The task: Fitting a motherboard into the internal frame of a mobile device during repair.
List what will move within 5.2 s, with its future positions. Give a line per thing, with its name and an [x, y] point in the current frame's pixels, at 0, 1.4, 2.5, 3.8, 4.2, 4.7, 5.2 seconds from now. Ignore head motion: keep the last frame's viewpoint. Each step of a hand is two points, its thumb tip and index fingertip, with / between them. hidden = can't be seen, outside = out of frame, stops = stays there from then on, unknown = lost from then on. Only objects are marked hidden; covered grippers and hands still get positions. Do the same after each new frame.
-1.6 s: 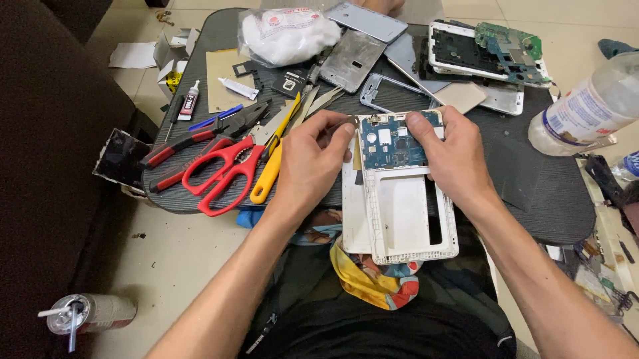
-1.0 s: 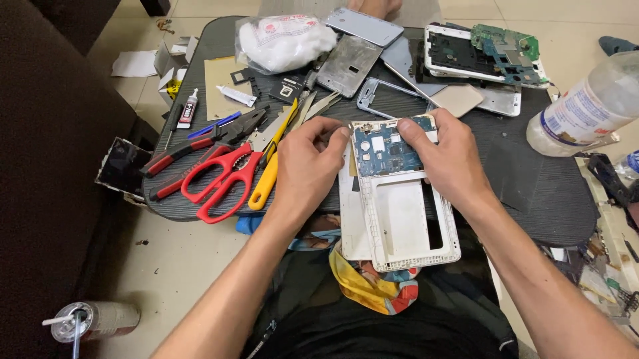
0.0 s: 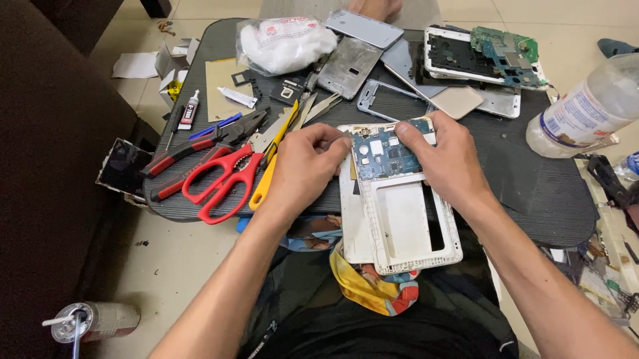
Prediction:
left hand: [342, 145]/[345, 141] [344, 145]/[344, 142] [345, 154]/[342, 146] [349, 157]/[346, 154] [350, 159]/[349, 154] [343, 154]/[342, 150] [341, 150]/[340, 146]

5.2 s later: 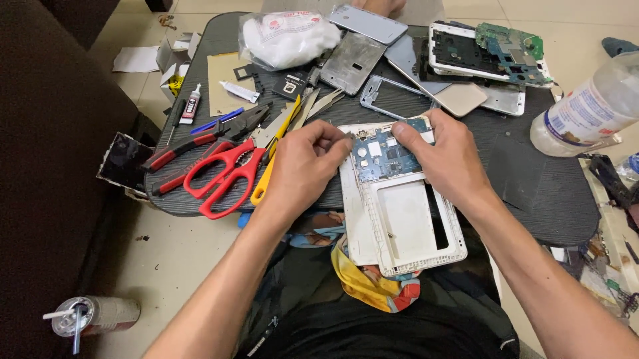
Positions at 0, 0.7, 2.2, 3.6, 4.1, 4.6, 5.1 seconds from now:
white device frame with blue motherboard: [408, 196] [408, 197] [408, 196] [405, 174] stops
white tablet back cover: [394, 196] [394, 196] [394, 196] [391, 178] stops
left hand: [344, 147]/[343, 142] [346, 147]/[343, 144] [346, 148]/[346, 144] [364, 163]/[364, 149] [367, 164]/[367, 160] [370, 167]/[372, 163] [372, 157]/[373, 151]
right hand: [397, 128]/[410, 137] [396, 129]/[410, 137] [393, 129]/[408, 138] [414, 106]/[424, 119] stops

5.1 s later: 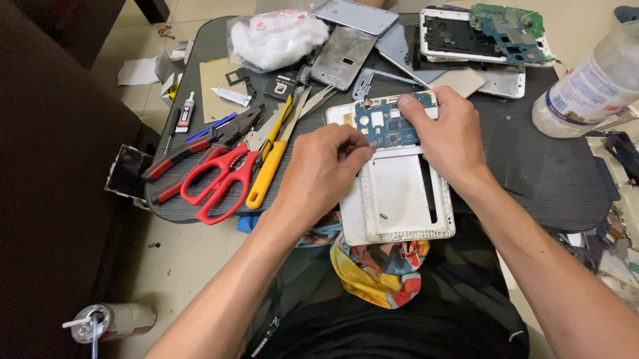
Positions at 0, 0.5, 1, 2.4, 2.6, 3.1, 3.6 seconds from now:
left hand: [365, 152]/[367, 145] [362, 159]/[362, 154] [366, 172]/[365, 169] [355, 157]/[352, 153] [358, 159]/[355, 155] [362, 180]/[361, 174] [361, 179]/[361, 174]

